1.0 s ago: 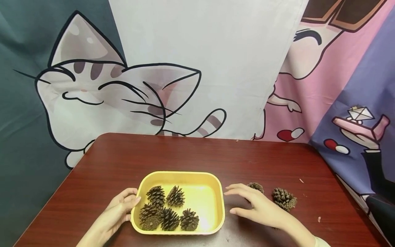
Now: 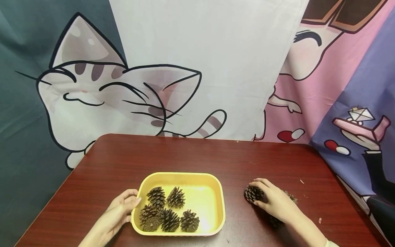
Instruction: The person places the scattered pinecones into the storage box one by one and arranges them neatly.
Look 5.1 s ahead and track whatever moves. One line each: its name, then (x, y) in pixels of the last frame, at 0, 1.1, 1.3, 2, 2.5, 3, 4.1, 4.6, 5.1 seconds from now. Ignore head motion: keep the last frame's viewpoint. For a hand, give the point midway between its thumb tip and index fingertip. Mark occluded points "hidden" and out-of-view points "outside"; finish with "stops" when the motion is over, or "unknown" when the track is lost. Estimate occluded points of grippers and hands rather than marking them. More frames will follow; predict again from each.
round brown pinecone: (254, 194) (253, 190) (247, 183) (215, 180) (203, 191) (197, 196) (191, 195) stops
right hand: (252, 195) (251, 191) (246, 186) (215, 183) (200, 193) (193, 198) (189, 196) (222, 203) (250, 204)

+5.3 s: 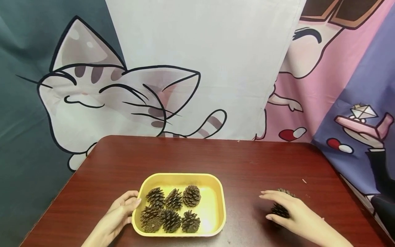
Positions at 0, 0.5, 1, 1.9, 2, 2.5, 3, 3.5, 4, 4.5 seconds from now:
round brown pinecone: (280, 211) (280, 216) (278, 218) (276, 216) (269, 218) (245, 205) (219, 203) (211, 216) (208, 220) (208, 220)
right hand: (262, 209) (277, 224) (272, 231) (270, 222) (264, 223) (244, 211) (219, 206) (210, 218) (206, 224) (205, 224)

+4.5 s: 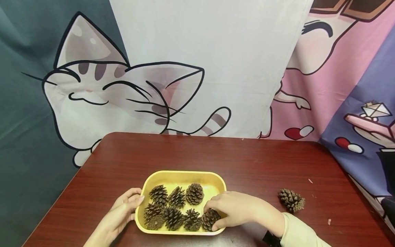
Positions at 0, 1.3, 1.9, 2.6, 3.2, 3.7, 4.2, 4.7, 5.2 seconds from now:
oval brown pinecone: (291, 200) hidden (290, 199) (293, 200) (294, 199) (283, 195) (250, 190) (221, 187) (212, 194)
right hand: (208, 223) (258, 206) (278, 191) (285, 200) (285, 198) (274, 196) (245, 190) (216, 188) (206, 196)

